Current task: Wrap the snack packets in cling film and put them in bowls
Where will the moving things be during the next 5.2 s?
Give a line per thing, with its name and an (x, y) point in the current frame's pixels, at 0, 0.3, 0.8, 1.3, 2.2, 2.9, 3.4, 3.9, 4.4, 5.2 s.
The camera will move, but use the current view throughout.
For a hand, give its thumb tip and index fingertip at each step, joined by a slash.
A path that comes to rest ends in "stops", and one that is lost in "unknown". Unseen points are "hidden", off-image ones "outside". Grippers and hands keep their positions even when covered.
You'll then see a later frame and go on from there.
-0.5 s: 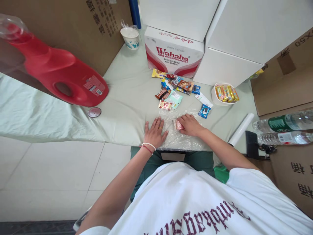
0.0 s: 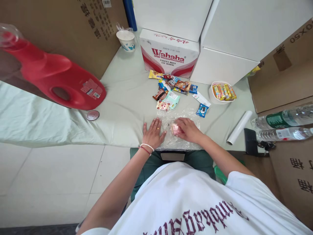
pink snack packet: (176, 129) (179, 129) (179, 129) (176, 128) (175, 128) (181, 129) (177, 128) (176, 127) (183, 127) (178, 125)
cling film sheet: (179, 134) (179, 134) (179, 124) (176, 120) (175, 121) (181, 124) (177, 123) (178, 127) (185, 127) (178, 125)
left hand: (164, 131)/(162, 119) (157, 135)/(162, 124) (157, 125)/(157, 129) (151, 120)/(151, 119) (145, 126)/(142, 122) (174, 131)/(178, 125) (174, 130)/(176, 130) unknown
right hand: (177, 134)/(175, 122) (191, 150)/(188, 142) (195, 126)/(191, 125) (181, 128)/(176, 125) (176, 126)/(172, 121) (181, 113)/(182, 104) (178, 129)/(173, 124) (177, 135)/(169, 131) (183, 144)/(178, 142) (185, 126)/(185, 127)

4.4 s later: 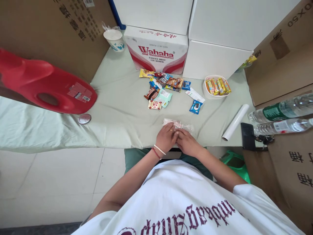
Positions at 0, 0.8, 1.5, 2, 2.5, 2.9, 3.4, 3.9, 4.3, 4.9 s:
pink snack packet: (177, 126) (171, 124) (167, 123) (226, 88) (219, 79) stops
cling film sheet: (178, 125) (171, 124) (167, 123) (226, 88) (219, 79) stops
cling film roll: (236, 122) (236, 122) (236, 122) (236, 122) (236, 122) (236, 122) (236, 122) (240, 124) (189, 142) (167, 148)
left hand: (177, 132)/(178, 127) (174, 137)/(179, 128) (145, 136)/(150, 135) (141, 141)/(149, 135) (142, 139)/(150, 132) (142, 140)/(149, 133) (142, 141)/(148, 133) (143, 140)/(146, 135) (175, 138)/(176, 137) (172, 136)/(163, 134)
right hand: (177, 143)/(172, 141) (178, 124)/(178, 125) (163, 128)/(167, 123) (228, 88)/(232, 84) (223, 74)/(221, 78) (224, 77)/(230, 77) (236, 82)/(236, 81) (227, 128)/(230, 131) (188, 155)/(189, 146) (178, 143)/(177, 145)

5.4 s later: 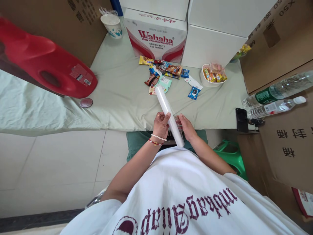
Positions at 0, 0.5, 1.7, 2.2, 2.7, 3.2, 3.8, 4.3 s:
cling film roll: (170, 116) (165, 118) (162, 117) (151, 115) (139, 112) (140, 108) (144, 111) (144, 111)
cling film sheet: hidden hidden (184, 111) (179, 113) (166, 112) (168, 109) (170, 110) (170, 110)
left hand: (171, 113)/(165, 115) (164, 108)/(167, 114) (163, 110)/(164, 113) (155, 109)/(152, 111) (141, 109)/(138, 106) (143, 106)/(139, 98) (175, 120)/(178, 110) (176, 121)/(177, 112)
right hand: (179, 115)/(175, 121) (169, 115)/(168, 119) (203, 93)/(200, 100) (203, 97)/(201, 103) (191, 102)/(190, 106) (191, 106)/(190, 108) (194, 89)/(196, 91) (178, 74)/(179, 67)

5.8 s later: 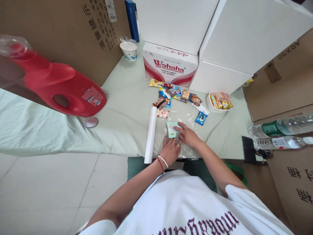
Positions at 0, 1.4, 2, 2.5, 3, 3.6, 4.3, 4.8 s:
cling film roll: (151, 135) (150, 134) (144, 133) (139, 131) (135, 130) (130, 131) (106, 136) (115, 128)
cling film sheet: (180, 137) (180, 137) (180, 137) (167, 138) (166, 136) (166, 135) (174, 134) (174, 136)
mint green snack packet: (173, 129) (187, 127) stops
brown snack packet: (196, 100) (180, 123) (174, 131) stops
left hand: (180, 148)/(182, 140) (151, 134)/(151, 127) (149, 133)/(144, 132) (144, 128)/(136, 127) (143, 125)/(136, 128) (138, 123)/(133, 131) (115, 129)/(114, 138) (126, 120)/(113, 124)
right hand: (179, 134)/(174, 128) (180, 127)/(177, 116) (174, 132)/(171, 124) (164, 133)/(163, 123) stops

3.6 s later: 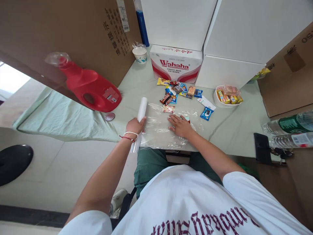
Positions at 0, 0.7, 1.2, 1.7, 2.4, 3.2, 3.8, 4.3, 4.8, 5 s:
cling film roll: (139, 125) (119, 129) (126, 122) (128, 118) (127, 121) stops
cling film sheet: (170, 129) (182, 127) (182, 129) (184, 128) (183, 130) (181, 120) (179, 122) (185, 124) (179, 124) (179, 125)
mint green snack packet: (187, 119) (187, 119) (187, 119) (187, 119) (187, 119) (187, 119) (178, 118) (181, 120) (179, 121) (178, 121)
left hand: (145, 118)/(141, 124) (126, 122)/(126, 130) (135, 115)/(125, 119) (130, 117)/(126, 114) (164, 142)/(166, 134) (162, 121)/(159, 118) (161, 122)/(160, 122) (168, 124)/(173, 116) (167, 126)/(171, 126) (166, 127)/(169, 129)
right hand: (169, 127)/(167, 118) (170, 127)/(168, 120) (170, 127)/(168, 120) (170, 122)/(169, 115) (193, 143)/(190, 142) (187, 111)/(187, 104) (177, 130)/(174, 131) (176, 134)/(173, 133) (187, 125)/(184, 124) (186, 128)/(182, 126)

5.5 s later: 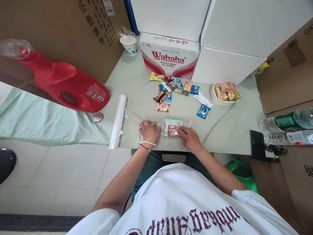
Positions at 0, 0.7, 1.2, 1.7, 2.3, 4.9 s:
cling film sheet: (174, 128) (179, 128) (174, 127) (171, 124) (231, 92) hidden
mint green snack packet: (173, 125) (173, 124) (173, 125) (171, 123) (231, 92) hidden
left hand: (160, 126)/(156, 125) (179, 136)/(181, 130) (178, 136)/(181, 131) (158, 145)/(163, 144) (156, 140)/(158, 139) (136, 73)/(135, 69)
right hand: (182, 135)/(177, 129) (192, 120)/(194, 119) (181, 123)/(182, 124) (161, 131)/(168, 125) (234, 93)/(232, 93) unknown

